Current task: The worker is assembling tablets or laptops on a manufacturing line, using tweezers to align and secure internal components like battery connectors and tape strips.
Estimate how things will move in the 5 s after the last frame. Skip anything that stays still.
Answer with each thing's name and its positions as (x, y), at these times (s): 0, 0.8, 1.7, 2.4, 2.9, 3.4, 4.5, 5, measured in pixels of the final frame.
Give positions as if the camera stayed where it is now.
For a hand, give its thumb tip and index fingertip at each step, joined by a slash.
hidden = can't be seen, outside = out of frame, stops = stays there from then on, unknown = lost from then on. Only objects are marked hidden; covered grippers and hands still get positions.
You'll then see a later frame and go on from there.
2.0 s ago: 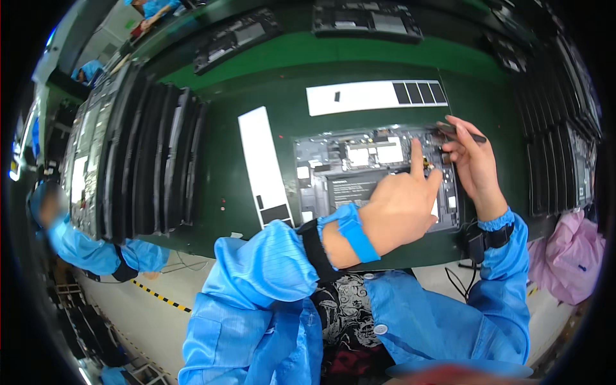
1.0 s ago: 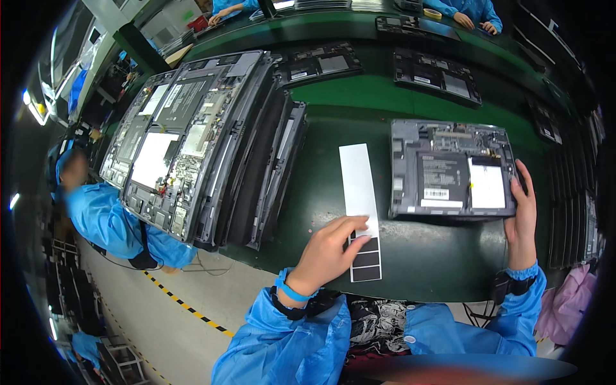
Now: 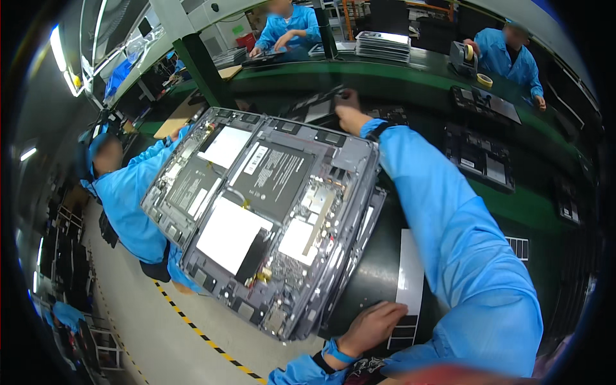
open laptop chassis with battery: (316, 106) (362, 124) (475, 176) stops
open laptop chassis with battery: (478, 157) (478, 157) (485, 260) (474, 302) stops
black tweezers: hidden hidden hidden (527, 228) (520, 229) (520, 227) (531, 233) (511, 262)
black tape strip: (495, 235) (495, 235) (495, 235) (495, 235) (495, 235) (495, 235) hidden (488, 260)
left hand: (396, 319)/(406, 309) (398, 314)/(402, 309) (401, 303)/(397, 299) (507, 268)/(500, 241) (502, 264)/(494, 234) (502, 263)/(495, 235) (506, 254)/(497, 238) (482, 265)/(470, 267)
right hand: (335, 95)/(341, 88) (383, 120)/(390, 114) (538, 265)/(541, 250) (527, 221)/(518, 222) (517, 224)/(513, 225) (517, 224)/(513, 222) (529, 228)/(524, 225) (513, 258)/(506, 255)

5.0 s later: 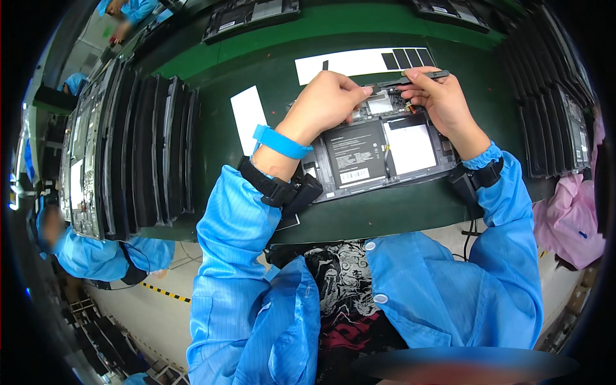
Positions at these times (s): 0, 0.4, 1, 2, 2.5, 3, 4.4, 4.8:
black tweezers: (416, 78) (413, 80) (411, 82) (414, 82) (436, 79) (283, 147) (383, 90) (383, 91)
black tape strip: hidden hidden hidden hidden hidden (265, 176) (335, 106) (335, 104)
left hand: (367, 92)/(356, 101) (369, 90)/(362, 101) (363, 88)/(349, 96) (374, 93)/(351, 102) (276, 178)/(263, 177) (286, 188)/(254, 159) (336, 173)/(347, 141) (355, 179)/(350, 133)
right hand: (412, 70)/(404, 72) (407, 73)/(402, 74) (401, 80)/(396, 79) (404, 79)/(400, 79) (427, 73)/(417, 74) (273, 152)/(280, 142) (371, 87)/(366, 88) (371, 88)/(366, 88)

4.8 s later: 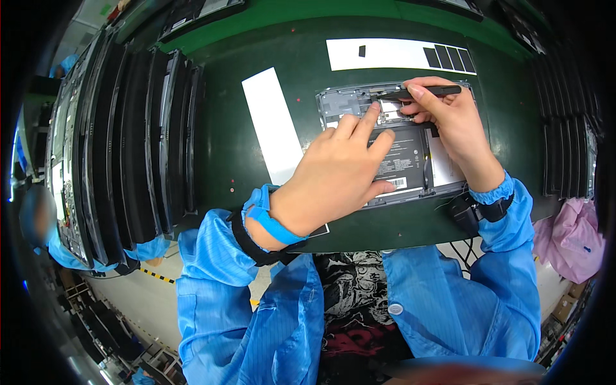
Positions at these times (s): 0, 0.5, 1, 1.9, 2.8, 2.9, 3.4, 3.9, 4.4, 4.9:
black tweezers: (425, 91) (451, 98) (351, 166) (350, 172) (494, 97) (485, 89) (481, 96) (480, 99) (479, 98) (496, 90)
black tape strip: (265, 247) (265, 247) (265, 247) (272, 251) (477, 122) (472, 110) (484, 102) (471, 96) (487, 97) hidden
left hand: (386, 186)/(387, 135) (377, 188)/(370, 147) (315, 208)/(301, 185) (319, 209)/(303, 184) (390, 186)/(384, 150) (434, 183)/(436, 144) (447, 183)/(460, 151) (448, 183)/(453, 158) (461, 175)/(464, 137) (456, 180)/(458, 117)
right hand: (415, 87)/(405, 84) (433, 91)/(422, 86) (334, 168)/(337, 162) (334, 172)/(336, 166) (492, 93)/(482, 86) (482, 84)/(472, 77) (478, 91)/(465, 88) (475, 92)/(465, 90) (474, 92)/(465, 89) (504, 87)/(491, 73)

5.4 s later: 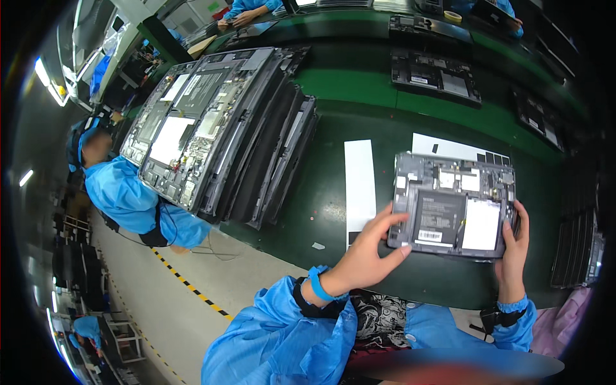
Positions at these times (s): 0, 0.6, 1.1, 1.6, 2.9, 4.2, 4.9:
open laptop chassis with battery: (292, 60) (292, 60) (292, 60) (261, 58) (363, 13) (147, 83) (160, 99)
open laptop chassis with battery: (452, 205) (340, 59) (314, 65) stops
open laptop chassis with battery: (435, 77) (435, 77) (435, 77) (435, 77) (435, 77) (435, 77) (381, 65)
left hand: (403, 250)/(404, 214) (355, 235)/(352, 213) (354, 241)/(354, 226) (358, 244)/(357, 224) (290, 101)/(196, 71) (96, 117)/(115, 103) (131, 127)/(138, 150)
right hand: (506, 221)/(513, 200) (378, 55)/(381, 45) (342, 42)/(347, 37) (284, 57)/(293, 52) outside outside (414, 71)/(425, 71)

